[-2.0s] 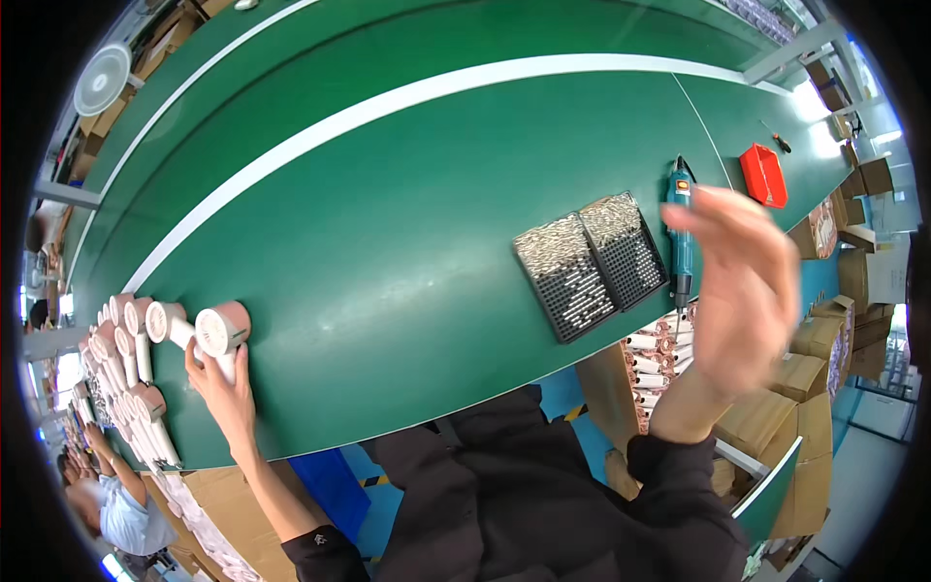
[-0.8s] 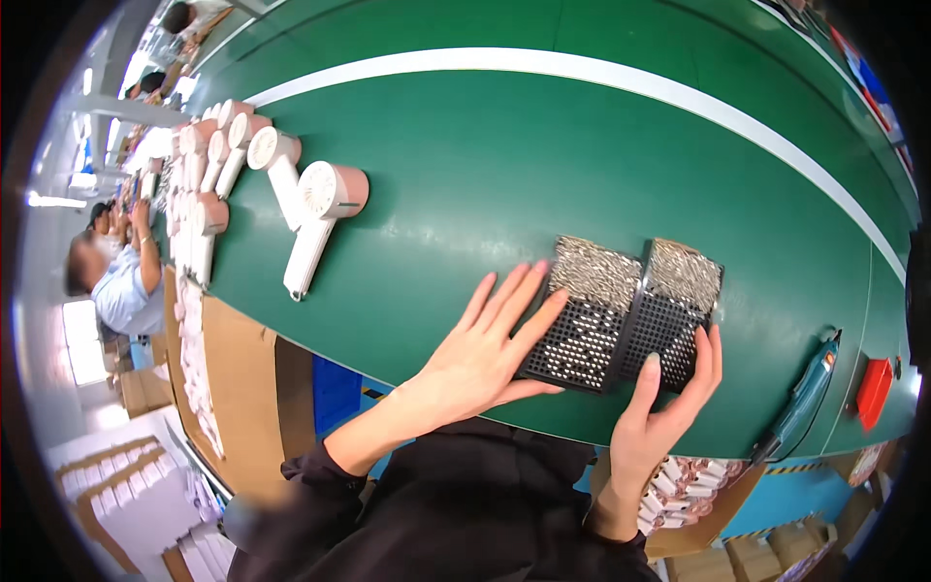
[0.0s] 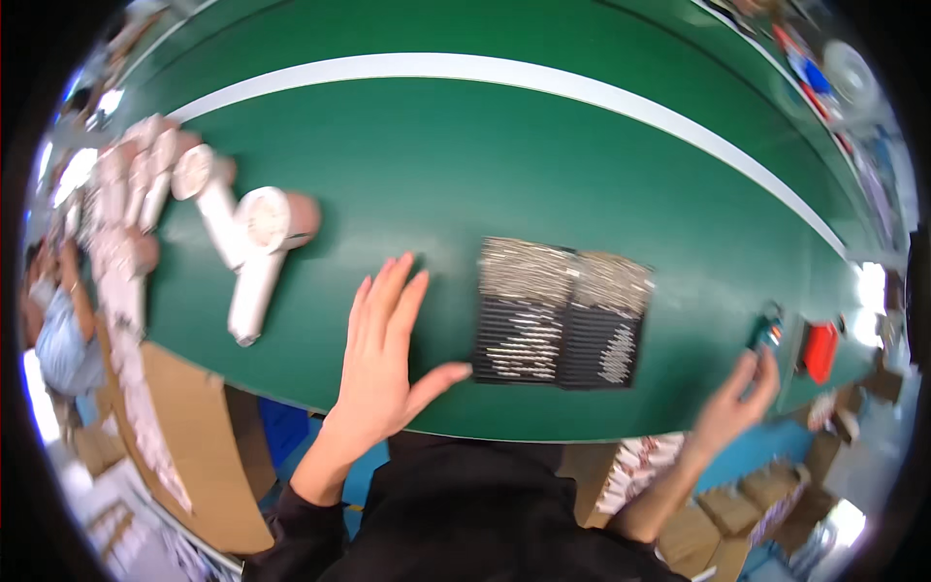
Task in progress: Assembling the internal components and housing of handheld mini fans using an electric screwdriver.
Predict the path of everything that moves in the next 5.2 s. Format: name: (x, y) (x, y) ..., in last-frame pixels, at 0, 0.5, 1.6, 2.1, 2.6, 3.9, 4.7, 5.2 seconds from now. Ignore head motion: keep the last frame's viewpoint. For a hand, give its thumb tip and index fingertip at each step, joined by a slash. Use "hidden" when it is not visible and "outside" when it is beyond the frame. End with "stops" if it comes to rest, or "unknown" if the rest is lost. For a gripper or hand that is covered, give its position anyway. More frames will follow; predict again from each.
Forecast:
white and pink handheld fan: (265, 256) (306, 237) (454, 186) (452, 204) (453, 226) (465, 241) (469, 235) (426, 344)
teal electric screwdriver: (762, 343) (787, 393) (751, 396) (684, 361) (688, 355) (545, 427) (670, 463) (673, 379)
left hand: (459, 363)/(425, 277) (325, 283)/(291, 265) (474, 211)/(489, 191) (480, 234)/(486, 205) (481, 262)/(486, 233) (501, 281)/(494, 249) (496, 292)/(483, 232) (407, 379)/(402, 319)
right hand: (747, 357)/(764, 349) (806, 372)/(792, 370) (797, 360)/(813, 321) (694, 313)/(715, 295) (699, 306)/(715, 277) (570, 485)/(588, 412) (712, 521)/(750, 455) (672, 343)/(701, 312)

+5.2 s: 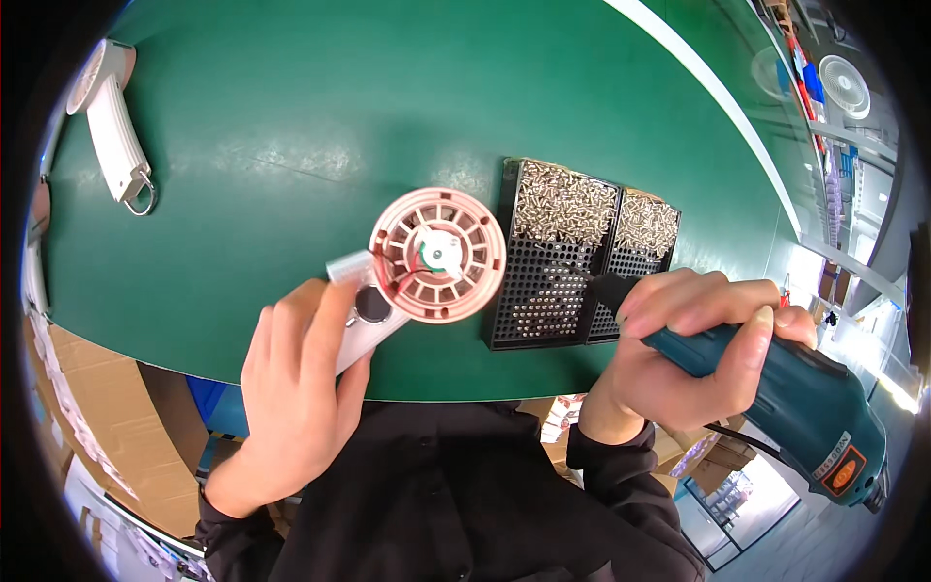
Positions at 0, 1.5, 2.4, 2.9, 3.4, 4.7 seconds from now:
white and pink handheld fan: (381, 301) (431, 310) (423, 311) (406, 327) (407, 325) (426, 342)
teal electric screwdriver: (749, 374) (673, 518) (739, 501) (748, 383) (737, 388) (512, 544)
left hand: (347, 344)/(343, 266) (388, 357)/(469, 297) (380, 364)/(448, 303) (372, 365)/(445, 322) (371, 366)/(442, 321) (391, 384)/(450, 347)
right hand: (759, 335)/(787, 304) (748, 546)/(809, 469) (772, 556)/(837, 505) (758, 340)/(784, 294) (749, 346)/(773, 310) outside/(574, 578)

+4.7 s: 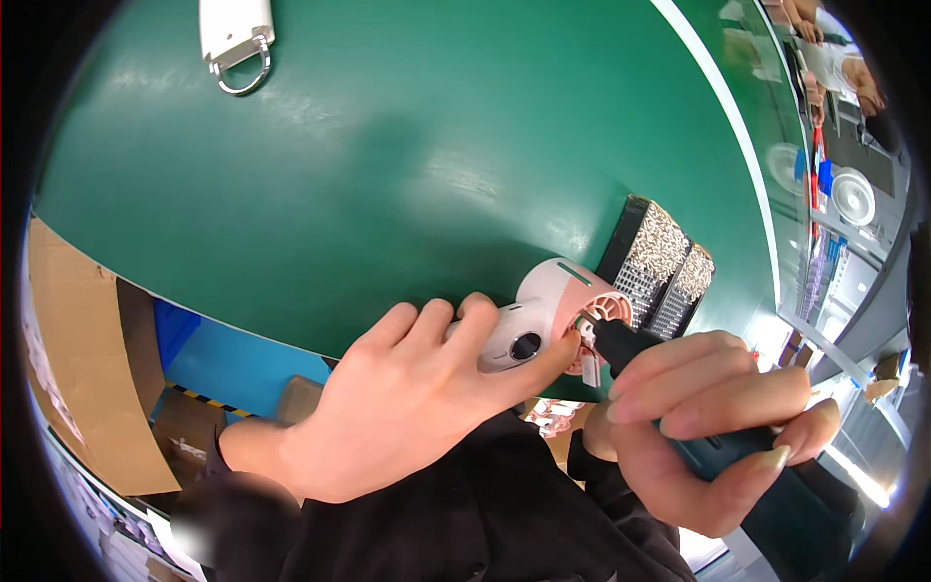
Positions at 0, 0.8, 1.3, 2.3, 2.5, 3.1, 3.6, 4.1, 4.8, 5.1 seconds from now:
white and pink handheld fan: (524, 329) (513, 304) (525, 264) (514, 305) (528, 311) (543, 316) (538, 316) (521, 205) outside outside
teal electric screwdriver: (735, 448) (789, 407) (769, 398) (771, 412) (776, 437) (767, 427) (768, 407) (779, 426) (767, 394) (765, 397)
left hand: (472, 365)/(549, 337) (453, 348)/(543, 308) (462, 310)/(537, 259) (464, 351)/(533, 319) (478, 349)/(554, 319) (487, 355)/(578, 320) (475, 358)/(513, 285) (496, 270)/(502, 209) (605, 17)/outside outside
right hand: (776, 485)/(796, 428) (811, 399)/(832, 380) (791, 385)/(787, 372) (801, 419)/(814, 394) (806, 474)/(821, 431) (793, 445)/(822, 399) (780, 413)/(801, 377) (796, 446)/(808, 417) (778, 364)/(787, 356) (786, 389)/(785, 372)

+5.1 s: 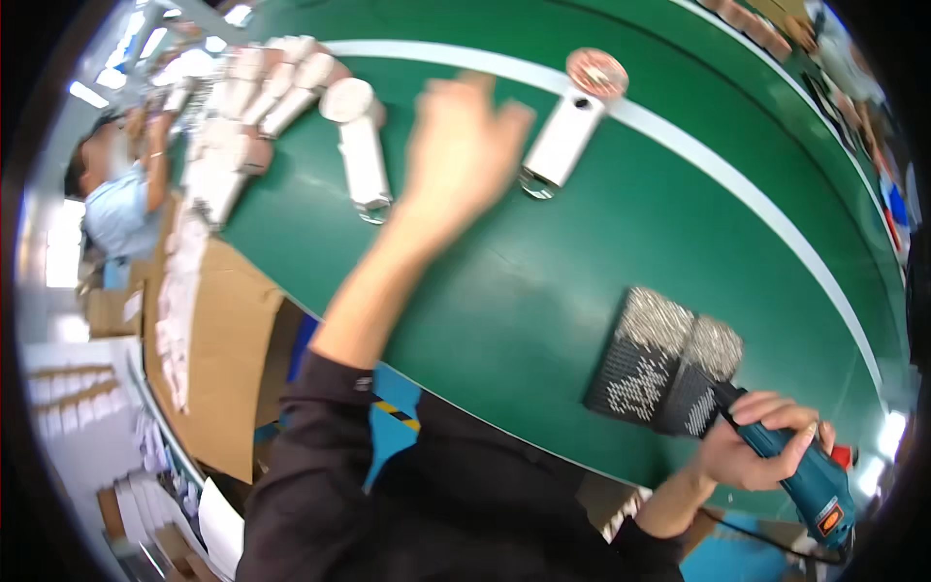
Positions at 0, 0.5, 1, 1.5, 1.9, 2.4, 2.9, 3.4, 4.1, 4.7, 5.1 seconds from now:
white and pink handheld fan: (361, 143) (339, 172) (361, 232) (521, 289) (527, 291) (533, 294) (518, 286) (486, 364) (512, 367) (531, 370) (534, 371)
teal electric screwdriver: (786, 454) (762, 426) (760, 409) (667, 468) (658, 448) (608, 448) (699, 507) (732, 422) (735, 416) (713, 472) (658, 439)
left hand: (514, 111)/(483, 96) (345, 179)/(305, 142) (358, 249)/(372, 245) (555, 361)/(540, 301) (559, 363)/(544, 303) (558, 362)/(541, 306) (550, 364)/(537, 310) (452, 403)/(460, 345) (473, 402)/(513, 366) (478, 401)/(542, 376) (482, 400)/(550, 375)
right hand: (812, 437)/(810, 417) (775, 386)/(800, 370) (766, 366)/(774, 341) (719, 514)/(733, 439) (708, 480)/(714, 407) (626, 496)/(658, 442) outside/(758, 522) (751, 386)/(770, 371) (752, 380)/(765, 364) (761, 521)/(782, 422) (708, 469)/(721, 378)

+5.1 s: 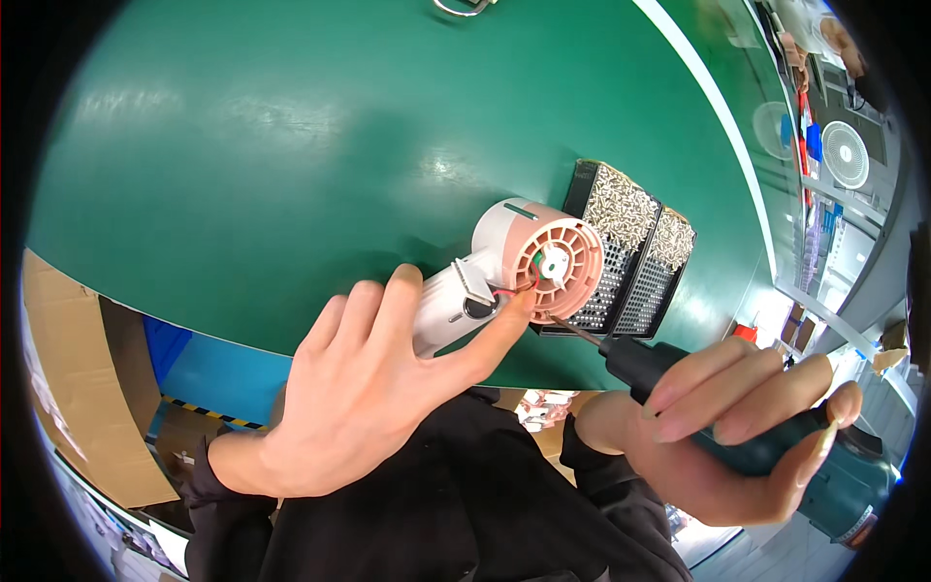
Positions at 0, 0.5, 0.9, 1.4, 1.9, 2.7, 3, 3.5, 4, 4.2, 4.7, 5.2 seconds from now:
white and pink handheld fan: (474, 287) (477, 288) (476, 284) (461, 284) (456, 288) (462, 324) (466, 319) (465, 324) (434, 299) (434, 289) (453, 297) (458, 307)
teal electric screwdriver: (756, 436) (694, 453) (725, 479) (752, 376) (753, 383) (701, 487) (684, 466) (705, 521) (771, 386) (767, 371) (772, 390) (726, 486)
left hand: (405, 341)/(508, 297) (415, 349)/(515, 299) (408, 343)/(511, 294) (404, 328)/(494, 277) (400, 335)/(488, 283) (403, 371)/(494, 326) (424, 376)/(498, 328) (412, 373)/(496, 331) (394, 354)/(460, 301) (403, 344)/(463, 292) (403, 353)/(479, 302) (397, 357)/(485, 310)
right hand: (820, 478)/(849, 396) (724, 490)/(762, 432) (759, 552)/(810, 491) (777, 350)/(794, 327) (772, 348)/(792, 328) (761, 565)/(816, 486) (751, 496)/(797, 426) outside/(770, 544) (793, 368)/(809, 345) (785, 359)/(804, 329) (796, 378)/(816, 352) (796, 551)/(752, 514)

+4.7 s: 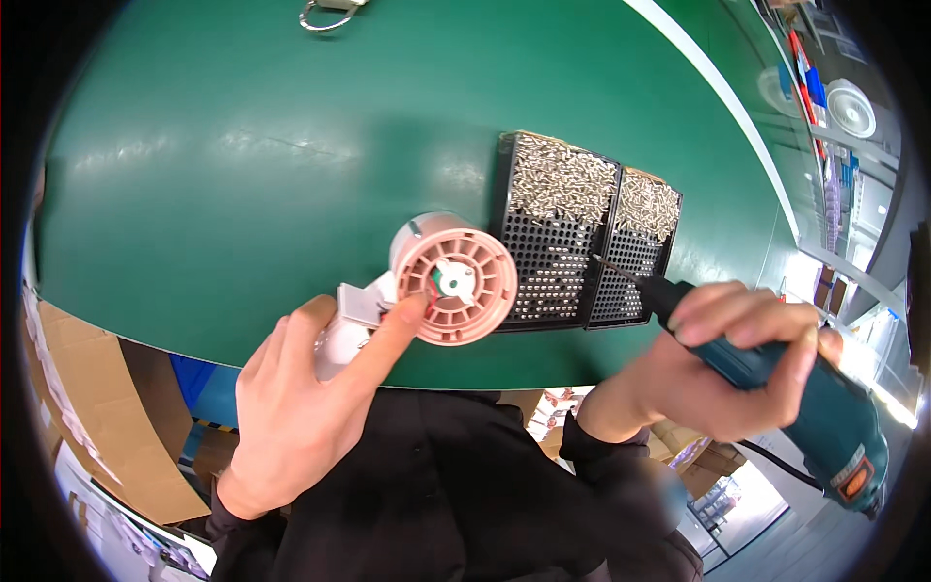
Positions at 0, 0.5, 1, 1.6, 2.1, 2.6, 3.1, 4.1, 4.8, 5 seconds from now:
white and pink handheld fan: (386, 301) (393, 311) (400, 313) (395, 312) (363, 296) (344, 305) (344, 305) (344, 305) (344, 305) hidden
teal electric screwdriver: (778, 378) (677, 526) (577, 529) (654, 526) (721, 421) (712, 400) (763, 408) (770, 368) stops
left hand: (358, 360)/(411, 304) (357, 364)/(420, 311) (366, 363)/(430, 311) (368, 369)/(432, 313) (348, 353)/(390, 291) (481, 436)/(498, 420) (478, 368)/(508, 313) (307, 365)/(274, 312) (310, 336)/(285, 285) unknown
right hand: (809, 360)/(835, 323) outside/(695, 579) outside/(676, 552) outside/(671, 556) (777, 426)/(803, 369) (758, 400)/(781, 344) (805, 420)/(829, 378) (790, 349)/(798, 329) (787, 350)/(793, 329) (791, 343)/(755, 332)

